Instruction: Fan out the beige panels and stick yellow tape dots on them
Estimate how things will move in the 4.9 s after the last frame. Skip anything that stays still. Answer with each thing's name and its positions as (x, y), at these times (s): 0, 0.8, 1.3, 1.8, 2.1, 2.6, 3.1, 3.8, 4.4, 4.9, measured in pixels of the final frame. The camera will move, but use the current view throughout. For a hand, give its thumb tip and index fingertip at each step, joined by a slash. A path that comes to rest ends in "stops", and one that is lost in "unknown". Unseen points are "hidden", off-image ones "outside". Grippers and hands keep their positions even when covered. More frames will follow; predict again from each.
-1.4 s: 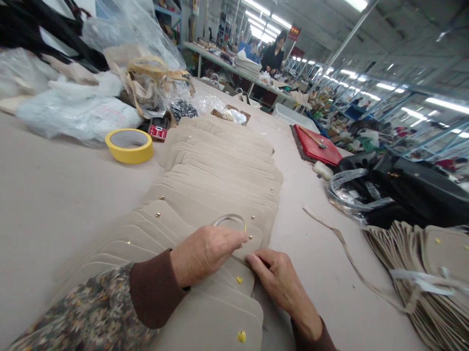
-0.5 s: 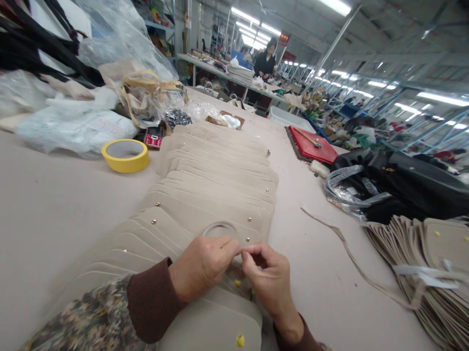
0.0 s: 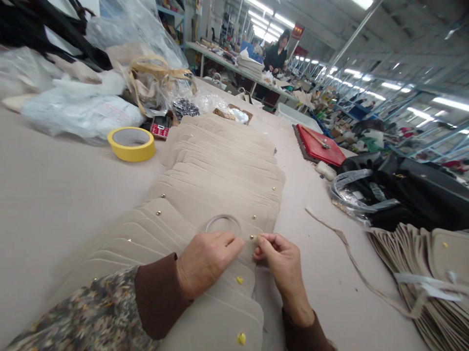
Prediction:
left hand: (238, 249)/(234, 255) (232, 250)/(231, 255) (230, 248)/(230, 254) (239, 245)/(248, 221) (240, 250)/(248, 231) (238, 247)/(238, 255) (231, 239)/(232, 243) (224, 254)/(229, 259) (223, 253)/(227, 259) (234, 250)/(243, 253)
right hand: (258, 236)/(257, 241) (252, 236)/(255, 230) (253, 238)/(249, 239) (254, 251)/(249, 249) (248, 249)/(240, 249) (249, 241)/(246, 246) (253, 234)/(252, 238) (246, 261)/(241, 267) (249, 267)/(244, 269) (243, 262)/(247, 286)

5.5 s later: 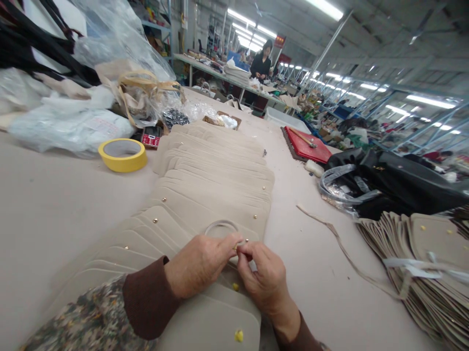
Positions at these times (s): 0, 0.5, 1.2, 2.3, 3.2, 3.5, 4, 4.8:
thin, nearly used-up tape roll: (221, 233) (219, 232) (213, 229) (221, 234) (216, 221) (213, 224) (212, 224) (224, 232)
left hand: (232, 253)/(239, 248) (233, 251)/(231, 260) (225, 251)/(225, 255) (236, 253)/(245, 233) (230, 242)/(228, 247) (224, 243)/(226, 249) (225, 243)/(225, 248) (232, 246)/(240, 247)
right hand: (246, 254)/(237, 258) (249, 241)/(249, 248) (247, 241)/(252, 235) (246, 254)/(240, 246) (256, 243)/(255, 247) (251, 248)/(249, 254) (251, 246)/(255, 242) (249, 254)/(245, 262)

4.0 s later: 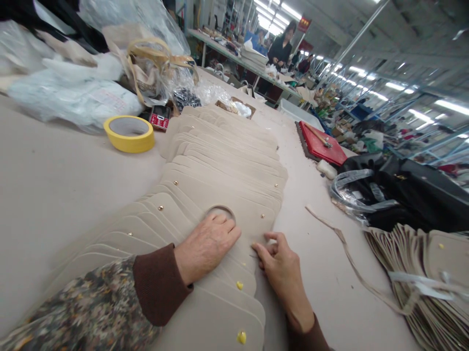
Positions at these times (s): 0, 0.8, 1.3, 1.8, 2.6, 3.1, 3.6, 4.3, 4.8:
thin, nearly used-up tape roll: (219, 217) (233, 228) (235, 234) (232, 232) (220, 219) (219, 219) (228, 220) (227, 227) (219, 212)
left hand: (231, 239)/(232, 244) (241, 245)/(249, 246) (249, 256)/(256, 243) (246, 250)/(246, 259) (232, 241)/(232, 246) (230, 240)/(232, 245) (239, 240)/(243, 242) (244, 246)/(243, 247) (233, 232)/(232, 235)
right hand: (258, 245)/(261, 240) (256, 252)/(250, 260) (257, 255)/(249, 260) (254, 246)/(252, 251) (257, 236)/(255, 240) (262, 242)/(258, 242) (254, 252)/(250, 261) (254, 251)/(245, 253) (258, 234)/(255, 238)

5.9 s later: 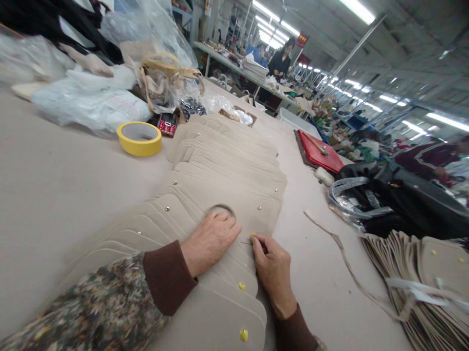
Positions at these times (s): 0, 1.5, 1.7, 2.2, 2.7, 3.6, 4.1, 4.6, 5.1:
thin, nearly used-up tape roll: (220, 216) (232, 227) (227, 215) (223, 216) (223, 217) (234, 223) (238, 225) (241, 222) (229, 213)
left hand: (233, 235)/(234, 238) (246, 243)/(241, 254) (241, 235)/(238, 240) (234, 236)/(234, 241) (233, 237)/(234, 242) (246, 241)/(262, 222) (249, 245)/(253, 243) (254, 238)/(251, 248) (239, 231)/(240, 236)
right hand: (256, 240)/(252, 241) (255, 239)/(252, 244) (265, 230)/(263, 234) (257, 237)/(254, 242) (259, 236)/(264, 231) (257, 244)/(255, 238) (260, 247)/(253, 251) (262, 233)/(259, 238) (265, 236)/(262, 239)

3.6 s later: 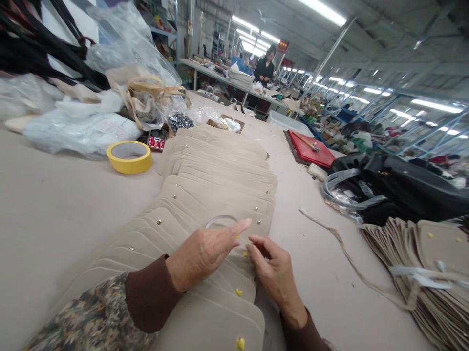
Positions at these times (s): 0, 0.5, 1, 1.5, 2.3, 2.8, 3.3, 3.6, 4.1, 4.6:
thin, nearly used-up tape roll: (222, 228) (229, 229) (231, 226) (221, 219) (220, 221) (223, 223) (229, 227) (230, 228) (229, 229) (222, 218)
left hand: (236, 244)/(249, 223) (240, 248)/(245, 245) (244, 241)/(243, 251) (232, 235)/(234, 240) (232, 238)/(233, 244) (232, 240)/(232, 247) (242, 243)/(257, 228) (245, 246)/(253, 229) (242, 241)/(240, 250) (235, 237)/(234, 241)
right hand: (250, 246)/(248, 240) (252, 249)/(245, 254) (253, 235)/(252, 240) (258, 237)/(257, 240) (255, 248)/(257, 243) (255, 250)/(252, 254) (257, 247)/(253, 255) (253, 247)/(245, 246) (254, 246)/(248, 248) (262, 236)/(261, 240)

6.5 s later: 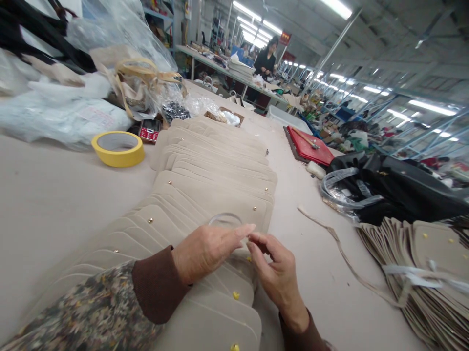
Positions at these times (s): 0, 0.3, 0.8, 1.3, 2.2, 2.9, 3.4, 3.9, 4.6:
thin, nearly used-up tape roll: (226, 225) (226, 227) (230, 227) (218, 216) (219, 216) (224, 223) (225, 223) (215, 212) (214, 213)
left hand: (240, 246)/(253, 228) (240, 246)/(248, 234) (241, 242)/(239, 251) (230, 237)/(229, 241) (230, 235)/(230, 240) (238, 240)/(248, 223) (239, 239)/(234, 250) (226, 231)/(226, 236) (225, 232)/(226, 237)
right hand: (253, 246)/(248, 238) (250, 246)/(241, 248) (252, 232)/(252, 239) (249, 239)/(247, 245) (248, 238)/(246, 241) (246, 241)/(239, 240) (247, 238)/(244, 242) (255, 232)/(254, 238) (252, 235)/(253, 230)

